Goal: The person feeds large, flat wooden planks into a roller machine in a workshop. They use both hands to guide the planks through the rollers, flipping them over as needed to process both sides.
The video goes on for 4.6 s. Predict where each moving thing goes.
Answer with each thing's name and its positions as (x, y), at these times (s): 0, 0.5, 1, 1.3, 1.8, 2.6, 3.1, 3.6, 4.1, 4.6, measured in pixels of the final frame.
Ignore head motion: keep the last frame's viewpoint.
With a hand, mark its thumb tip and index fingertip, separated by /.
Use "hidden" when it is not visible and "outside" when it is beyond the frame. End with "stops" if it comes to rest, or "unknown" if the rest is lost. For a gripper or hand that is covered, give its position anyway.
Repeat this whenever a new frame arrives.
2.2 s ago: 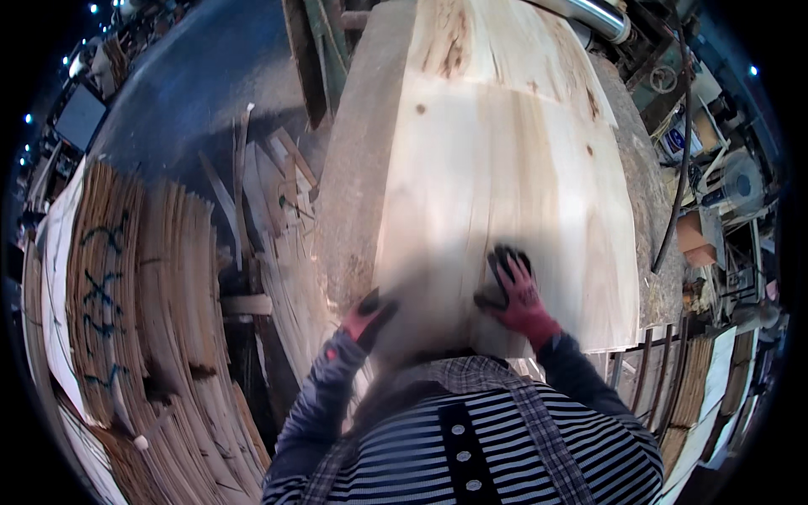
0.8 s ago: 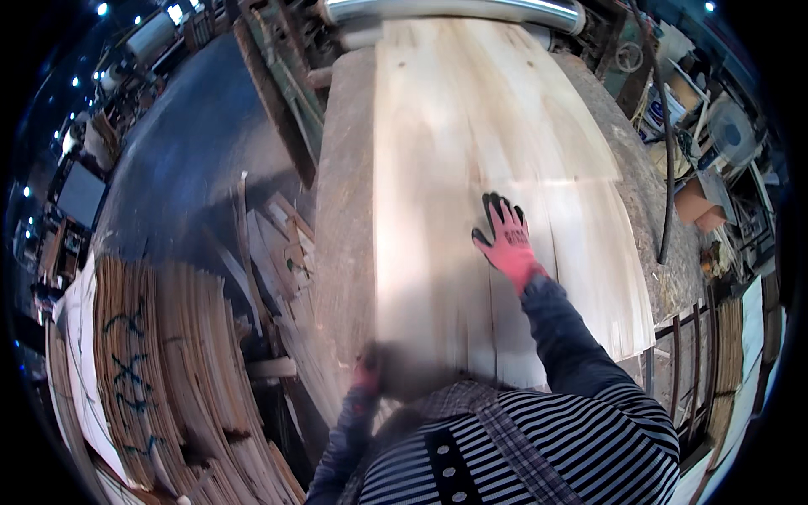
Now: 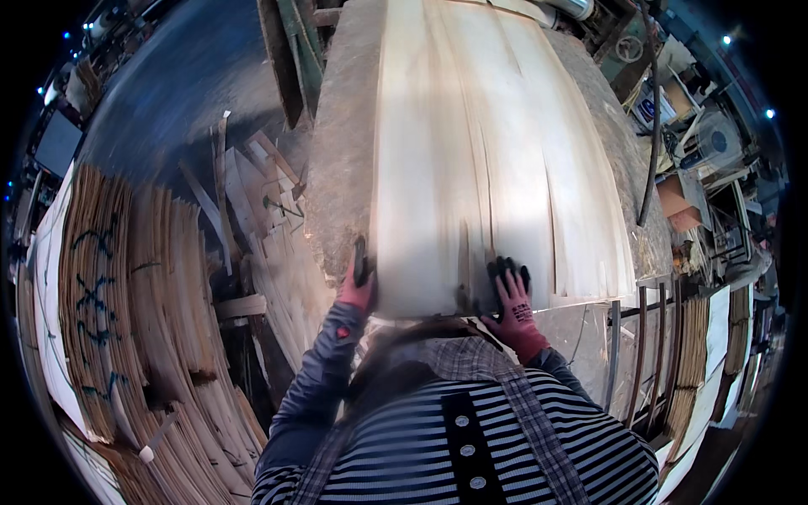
pale cracked veneer sheet: (486, 145) (491, 135) (508, 139) (542, 152) (532, 151) (534, 170) (562, 160) hidden hidden hidden
veneer sheet with knot and notch: hidden hidden hidden hidden hidden (633, 218) (633, 218) (530, 167) (523, 94) (505, 44)
veneer sheet with wedge-shaped split: hidden hidden hidden hidden hidden hidden hidden hidden (462, 280) (485, 183)
left hand: (375, 272)/(361, 248) (473, 262)/(455, 241) (514, 233)/(506, 241) (520, 207)/(522, 208) (437, 145)/(460, 139) (543, 135)/(552, 114) (536, 180)/(565, 171) (330, 279)/(334, 263) (377, 200)/(375, 199) (370, 297)/(350, 265)
right hand: (483, 315)/(503, 274) (511, 272)/(538, 240) (589, 266)/(598, 256) (543, 280)/(575, 249) (528, 321)/(556, 264) (499, 342)/(510, 300) (538, 349)/(519, 305) (555, 333)/(540, 316) (577, 221)/(566, 221) (545, 172)/(550, 163)

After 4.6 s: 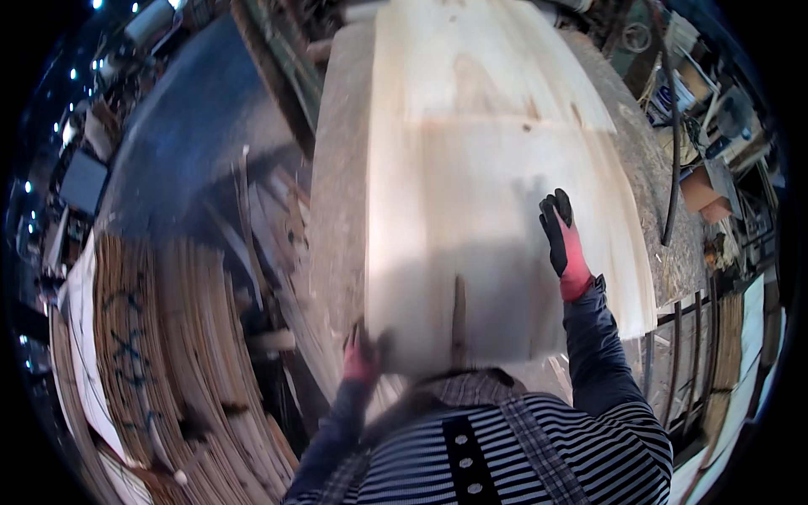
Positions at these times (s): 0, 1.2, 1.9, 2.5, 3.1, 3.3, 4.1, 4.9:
veneer sheet with wedge-shaped split: (486, 227) (477, 233) (490, 88) (463, 56) hidden hidden hidden hidden
veneer sheet with many knots: hidden hidden (504, 282) (484, 213) (542, 194) (559, 208) (499, 198) (532, 61)
left hand: (377, 348)/(355, 320) (377, 351)/(402, 330) (391, 355)/(379, 331) (382, 340)/(364, 314) (503, 295)/(503, 295) (546, 325)/(551, 312) (412, 314)/(418, 290) (385, 344)/(363, 316)
right hand: (551, 208)/(558, 193) (536, 361)/(549, 328) (506, 211)/(509, 182) (499, 354)/(512, 313) (516, 363)/(545, 326) (565, 360)/(586, 333) (496, 363)/(488, 338) (461, 207)/(463, 173)

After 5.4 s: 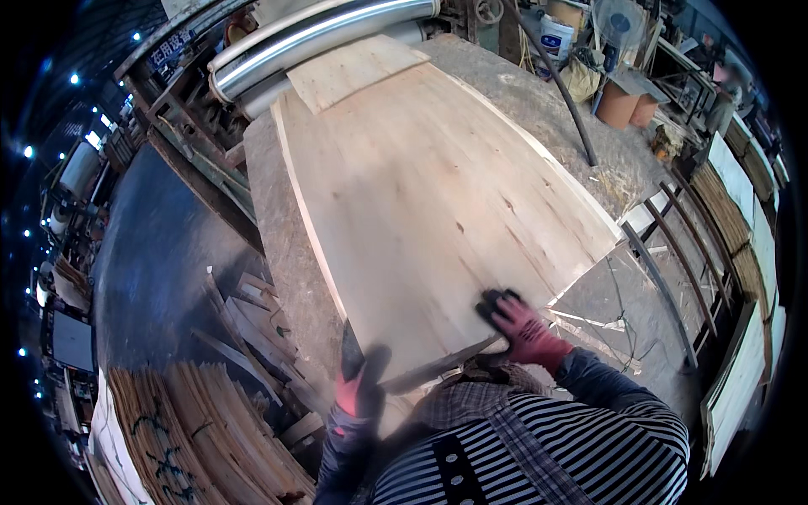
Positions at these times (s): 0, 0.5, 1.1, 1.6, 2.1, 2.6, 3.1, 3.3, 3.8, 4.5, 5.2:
tan veneer sheet: (429, 208) (410, 177) (372, 113) (355, 106) hidden hidden hidden hidden hidden hidden hidden
pale veneer sheet with central brown stain: hidden hidden (444, 267) (412, 226) (406, 242) (359, 172) (355, 101) (325, 92) (325, 92) hidden hidden
pale veneer sheet with stained edge: hidden hidden hidden hidden (327, 270) (327, 270) (327, 270) (417, 214) (360, 298) (386, 107) (294, 123)
whitish veneer sheet: hidden hidden hidden hidden hidden hidden hidden hidden hidden (444, 272) (430, 219)
left hand: (385, 361)/(373, 332) (365, 381)/(347, 358) (393, 377)/(352, 364) (397, 346)/(368, 329) (377, 301)/(376, 293) (407, 370)/(374, 354) (379, 357)/(366, 348) (375, 353)/(371, 344) (373, 367)/(379, 354) (376, 366)/(356, 357) (428, 364)/(437, 346)
right hand: (491, 359)/(484, 312) (520, 314)/(510, 283) (422, 212)/(417, 183) (491, 337)/(486, 304) (494, 345)/(493, 309) (477, 281)/(466, 252) (408, 237)/(403, 210) (463, 296)/(464, 258) (533, 379)/(529, 351) (430, 206)/(426, 183) (540, 357)/(540, 317)

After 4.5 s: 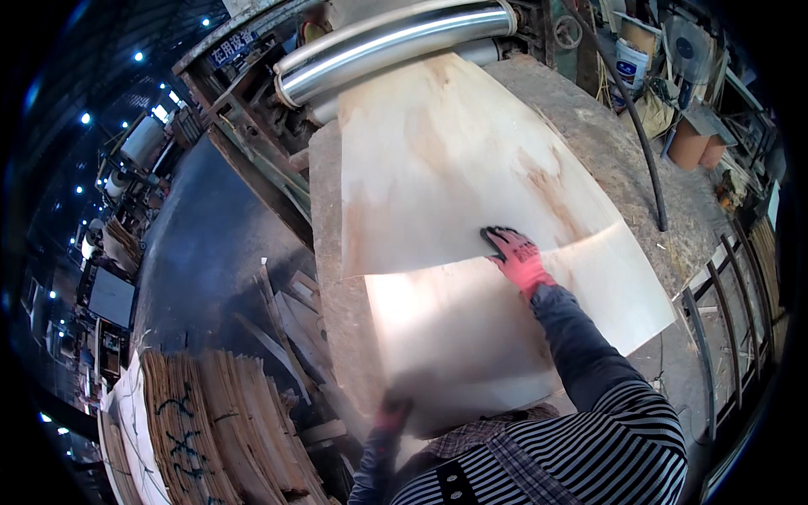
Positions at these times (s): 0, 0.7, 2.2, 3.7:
pale veneer sheet with stained edge: (454, 164) (346, 189) hidden hidden
whitish veneer sheet: (492, 328) (485, 296) (334, 220) hidden
veneer sheet with reddish streak: hidden (371, 359) (437, 338) (389, 146)
veneer sheet with rusty patches: hidden hidden (372, 369) (482, 292)
left hand: (408, 401)/(391, 387) (449, 438)/(462, 423) (462, 426)/(475, 407) (428, 306)/(436, 302)
right hand: (491, 259)/(491, 233) (561, 434)/(572, 398) (595, 378)/(591, 356) (545, 409)/(556, 369)

